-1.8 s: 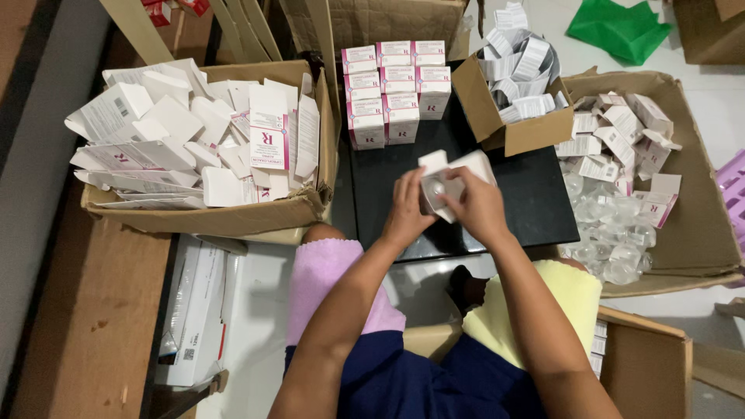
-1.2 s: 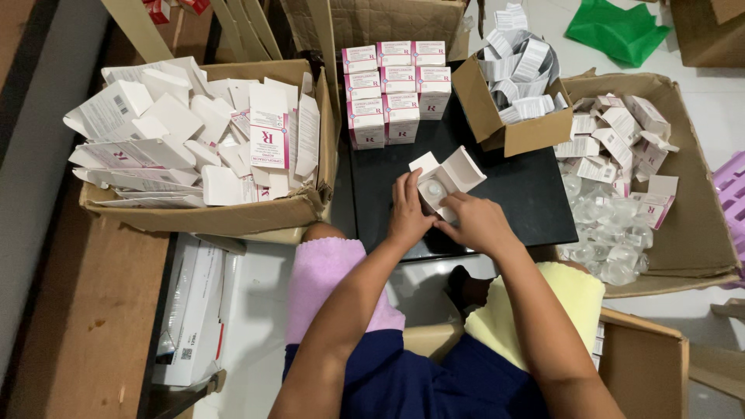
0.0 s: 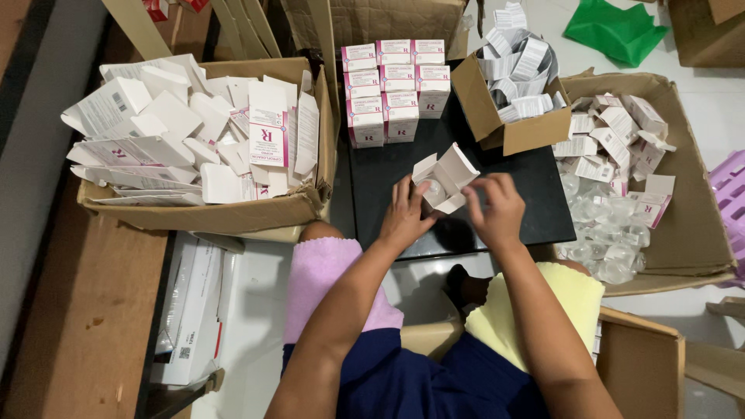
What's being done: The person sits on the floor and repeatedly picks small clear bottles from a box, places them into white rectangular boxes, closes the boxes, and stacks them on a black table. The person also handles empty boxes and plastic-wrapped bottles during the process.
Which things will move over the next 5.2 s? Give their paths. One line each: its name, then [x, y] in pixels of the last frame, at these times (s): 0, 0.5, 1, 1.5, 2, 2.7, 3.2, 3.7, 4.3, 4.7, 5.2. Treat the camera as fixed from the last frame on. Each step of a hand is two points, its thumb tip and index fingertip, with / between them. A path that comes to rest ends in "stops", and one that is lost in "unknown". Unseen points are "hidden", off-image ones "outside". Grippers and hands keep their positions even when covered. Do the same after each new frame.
white and pink carton: [443, 183] [443, 182] [432, 187] [435, 183] [444, 130] [438, 118] stops
white and pink carton: hidden hidden hidden hidden hidden hidden hidden [533, 165] [513, 162] [605, 169] [453, 178]
left hand: [440, 214]/[427, 176] [440, 201]/[432, 182] [444, 207]/[415, 175] [440, 210]/[417, 172] [417, 174]/[381, 143] [412, 168]/[373, 142] [480, 201]/[474, 170] [554, 213]/[558, 200] [546, 213]/[547, 203] [574, 228]/[561, 173] [460, 209]/[435, 171]
right hand: [466, 190]/[475, 187] [474, 177]/[478, 167] [440, 211]/[437, 195] [435, 210]/[433, 192] [453, 142]/[447, 133] [446, 134]/[439, 121] [522, 192]/[513, 178] [546, 194]/[549, 190] [519, 156]/[522, 151] [591, 209]/[596, 200] [480, 189]/[482, 172]

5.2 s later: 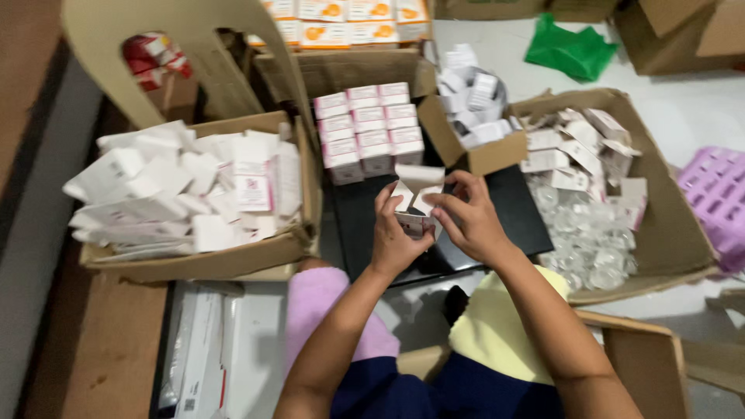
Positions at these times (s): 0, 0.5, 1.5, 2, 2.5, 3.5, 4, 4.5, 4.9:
white and pink carton: [417, 201] [404, 210] [407, 212] [430, 208] [378, 206] stops
small clear bottle: hidden hidden hidden hidden hidden hidden [566, 205] [429, 238] [414, 237]
left hand: [432, 227]/[401, 197] [424, 234]/[385, 197] [424, 235]/[388, 195] [429, 241]/[381, 191] [409, 230]/[365, 204] [551, 234]/[551, 224] [545, 227]/[531, 190] [442, 252]/[423, 223] [426, 249]/[401, 224]
right hand: [442, 208]/[441, 193] [419, 217]/[418, 207] [417, 237]/[421, 224] [453, 197]/[424, 200] [450, 204]/[451, 194] [539, 253]/[540, 245] [571, 208]/[583, 207] [469, 181]/[475, 172] [482, 136]/[486, 132]

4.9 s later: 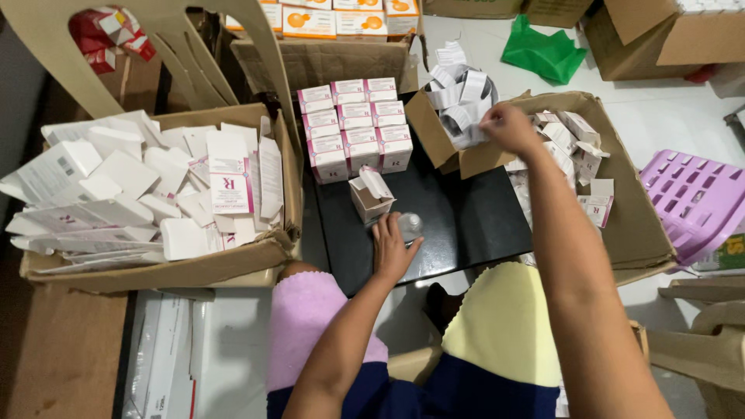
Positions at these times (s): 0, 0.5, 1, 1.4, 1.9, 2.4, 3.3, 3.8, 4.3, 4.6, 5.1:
white and pink carton: [371, 197] [371, 197] [371, 197] [371, 197] [371, 197] [371, 197] [371, 197] [371, 197] [369, 190] [387, 195] [411, 218]
small clear bottle: [409, 227] [408, 223] [407, 219] [407, 219] [407, 219] [410, 227] [411, 215] [423, 208] [422, 206] [411, 223] [431, 207]
folded white paper leaflet: [475, 130] [453, 239] [420, 249] [415, 238] [402, 233] [407, 240] [410, 229] [421, 222] [414, 218] [402, 233] [419, 209]
left hand: [421, 240]/[397, 213] [440, 247]/[427, 214] [411, 256]/[404, 238] [403, 252]/[402, 242] [395, 234]/[387, 232] [406, 245]/[392, 218] [405, 237]/[382, 207] [411, 240]/[398, 218] [380, 216]/[351, 192] [390, 224]/[382, 199] [399, 241]/[397, 197]
right hand: [483, 126]/[486, 122] [460, 224]/[456, 223] [434, 233]/[429, 228] [435, 225]/[435, 221] [425, 216]/[428, 206] [422, 212]/[409, 210] [403, 232]/[429, 207] [411, 223]/[440, 197] [414, 214]/[430, 200] [417, 235]/[412, 215] [428, 224]/[444, 190]

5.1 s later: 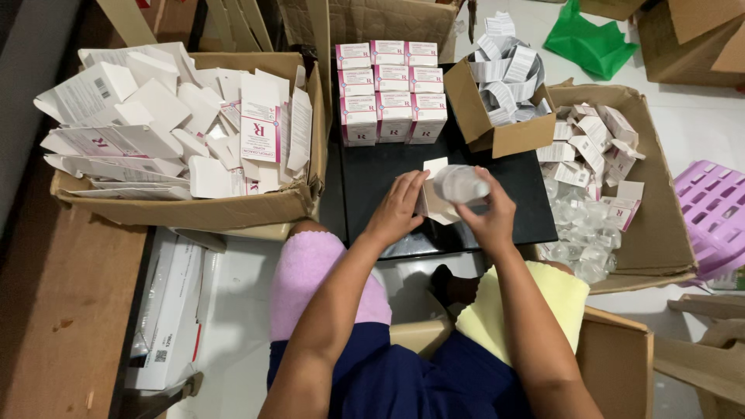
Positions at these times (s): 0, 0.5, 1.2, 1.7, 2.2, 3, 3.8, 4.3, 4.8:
small clear bottle: [460, 185] [441, 207] [436, 204] [429, 190] [429, 191] [431, 188] hidden hidden hidden
folded white paper leaflet: [447, 186] [430, 211] hidden hidden hidden hidden hidden hidden hidden
left hand: [422, 217]/[427, 171] [414, 216]/[435, 178] [417, 215]/[435, 178] [428, 216]/[418, 169] [421, 220]/[420, 182] [419, 219]/[418, 184] [433, 199]/[422, 179] [435, 210]/[406, 176] [432, 210]/[407, 175]
right hand: [455, 202]/[475, 169] [446, 223]/[445, 189] [433, 218]/[435, 192] [433, 210]/[434, 199] [428, 228]/[431, 215] [429, 221]/[430, 212] [474, 174]/[482, 162] [421, 210]/[424, 193] [421, 218]/[422, 197]

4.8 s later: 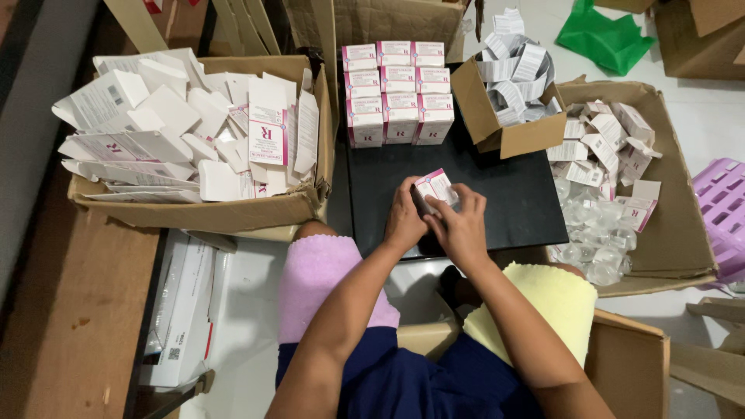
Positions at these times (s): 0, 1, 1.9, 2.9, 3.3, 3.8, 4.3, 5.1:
white and pink carton: [433, 192] [373, 42] [357, 48] stops
white and pink carton: hidden hidden hidden hidden [608, 179] [593, 167] [683, 174] [421, 196]
left hand: [439, 212]/[414, 177] [386, 166]/[364, 136] [380, 162]/[344, 133] [489, 219]/[494, 188] [557, 230]/[567, 215] [553, 224]/[560, 208] [567, 239]/[566, 187] [427, 202]/[388, 165]
right hand: [428, 220]/[429, 199] [387, 56]/[387, 28] [370, 69]/[366, 28] [572, 204]/[576, 192] [551, 239]/[552, 235] [562, 184]/[568, 179] [642, 237]/[645, 217] [470, 188]/[467, 173]

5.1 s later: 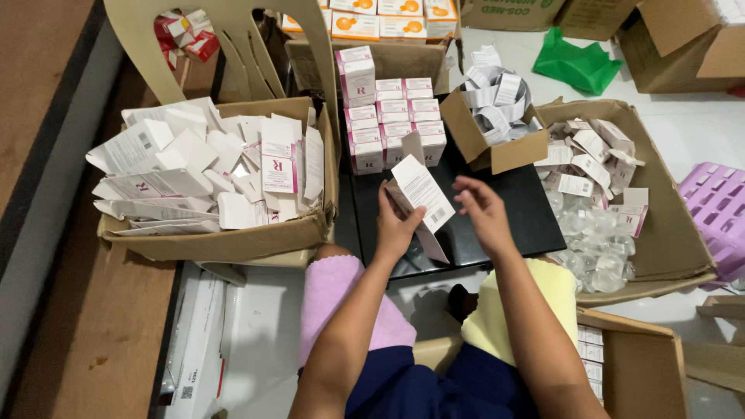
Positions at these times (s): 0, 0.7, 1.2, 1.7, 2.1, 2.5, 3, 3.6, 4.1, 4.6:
white and pink carton: [419, 196] [440, 212] [439, 191] [445, 221] [445, 220] [444, 224] [456, 213] [412, 198] stops
left hand: [425, 207]/[387, 177] [413, 199]/[424, 198] [441, 223]/[417, 178] [441, 248]/[438, 201] [441, 248]/[436, 201] [438, 241]/[428, 195] [441, 256]/[435, 195] [417, 220]/[376, 190] [553, 236]/[562, 224] [569, 244]/[577, 232]
right hand: [464, 192]/[460, 178] [443, 239]/[452, 194] [458, 207]/[470, 174] [473, 208]/[470, 201] [465, 218]/[463, 211] [452, 231]/[454, 211] [461, 202]/[445, 208] [478, 196]/[465, 193] [595, 224]/[590, 219] [527, 266]/[538, 253]

